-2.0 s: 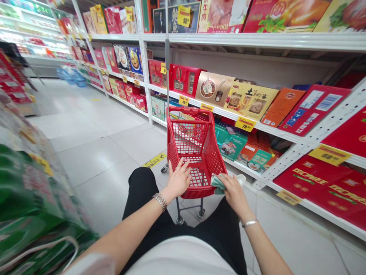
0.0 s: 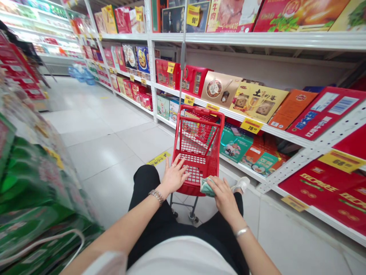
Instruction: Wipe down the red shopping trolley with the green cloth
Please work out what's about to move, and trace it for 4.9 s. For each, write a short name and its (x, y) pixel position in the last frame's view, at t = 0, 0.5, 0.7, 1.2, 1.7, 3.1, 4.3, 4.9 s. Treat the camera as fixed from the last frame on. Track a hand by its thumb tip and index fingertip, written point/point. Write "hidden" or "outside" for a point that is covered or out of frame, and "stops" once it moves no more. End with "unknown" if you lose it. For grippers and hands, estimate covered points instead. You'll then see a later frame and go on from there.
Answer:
green cloth: (206, 187) (192, 181) (201, 185) (200, 190) (212, 188) (220, 186) (220, 185) (226, 184)
left hand: (188, 173)/(189, 168) (190, 172)/(192, 168) (191, 174)/(193, 170) (195, 180)/(195, 176) (195, 179)/(194, 178) (202, 184)/(198, 182) (203, 184)/(203, 180) (198, 165)/(198, 166)
right hand: (217, 192)/(205, 181) (201, 188)/(190, 178) (211, 190)/(201, 179) (210, 195)/(201, 183) (222, 196)/(212, 182) (230, 194)/(220, 180) (228, 192)/(219, 179) (234, 190)/(224, 176)

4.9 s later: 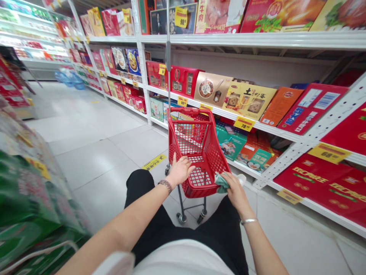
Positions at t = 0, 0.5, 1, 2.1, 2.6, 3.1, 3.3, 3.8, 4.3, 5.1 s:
red shopping trolley: (195, 154) (196, 154) (196, 153) (191, 161) (187, 157) (184, 153) (183, 153) (181, 151) (175, 151) (175, 153)
green cloth: (221, 183) (209, 190) (203, 192) (208, 178) (224, 173) (222, 164) (208, 162) (196, 159) (193, 157) (194, 160)
left hand: (193, 166)/(193, 167) (204, 173)/(203, 171) (193, 159)/(192, 159) (186, 146)/(183, 141) (187, 157)/(184, 146) (181, 154)/(174, 145) (181, 153)/(172, 146) (183, 153)/(175, 147) (179, 151)/(172, 147) (181, 156)/(171, 155)
right hand: (230, 188)/(220, 175) (214, 193)/(208, 181) (213, 198)/(204, 183) (215, 182)/(208, 169) (228, 177)/(222, 165) (227, 168)/(220, 159) (213, 166)/(205, 157) (198, 162)/(191, 155) (196, 160)/(189, 153) (198, 163)/(191, 157)

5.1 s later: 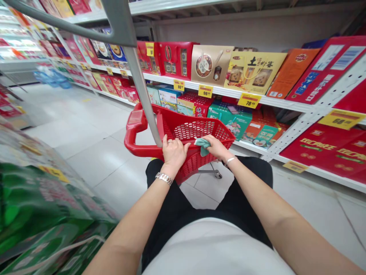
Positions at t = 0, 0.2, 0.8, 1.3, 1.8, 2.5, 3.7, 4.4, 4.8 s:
red shopping trolley: (183, 141) (192, 141) (206, 145) (190, 145) (181, 152) (191, 147) (178, 145) (187, 143) (191, 142)
green cloth: (202, 145) (210, 150) (221, 156) (212, 150) (208, 156) (191, 159) (200, 146) (210, 148) (211, 148)
left hand: (190, 143)/(179, 143) (197, 146)/(186, 142) (208, 150)/(197, 144) (202, 154)/(189, 143) (196, 160)/(183, 150) (193, 156)/(183, 142) (200, 155)/(185, 138) (202, 152)/(190, 136) (198, 148)/(189, 135)
right hand: (207, 148)/(198, 142) (214, 152)/(206, 146) (227, 160)/(217, 151) (218, 153)/(208, 146) (213, 158)/(204, 151) (197, 163)/(189, 151) (204, 147)/(197, 142) (216, 151)/(208, 144) (217, 152)/(210, 144)

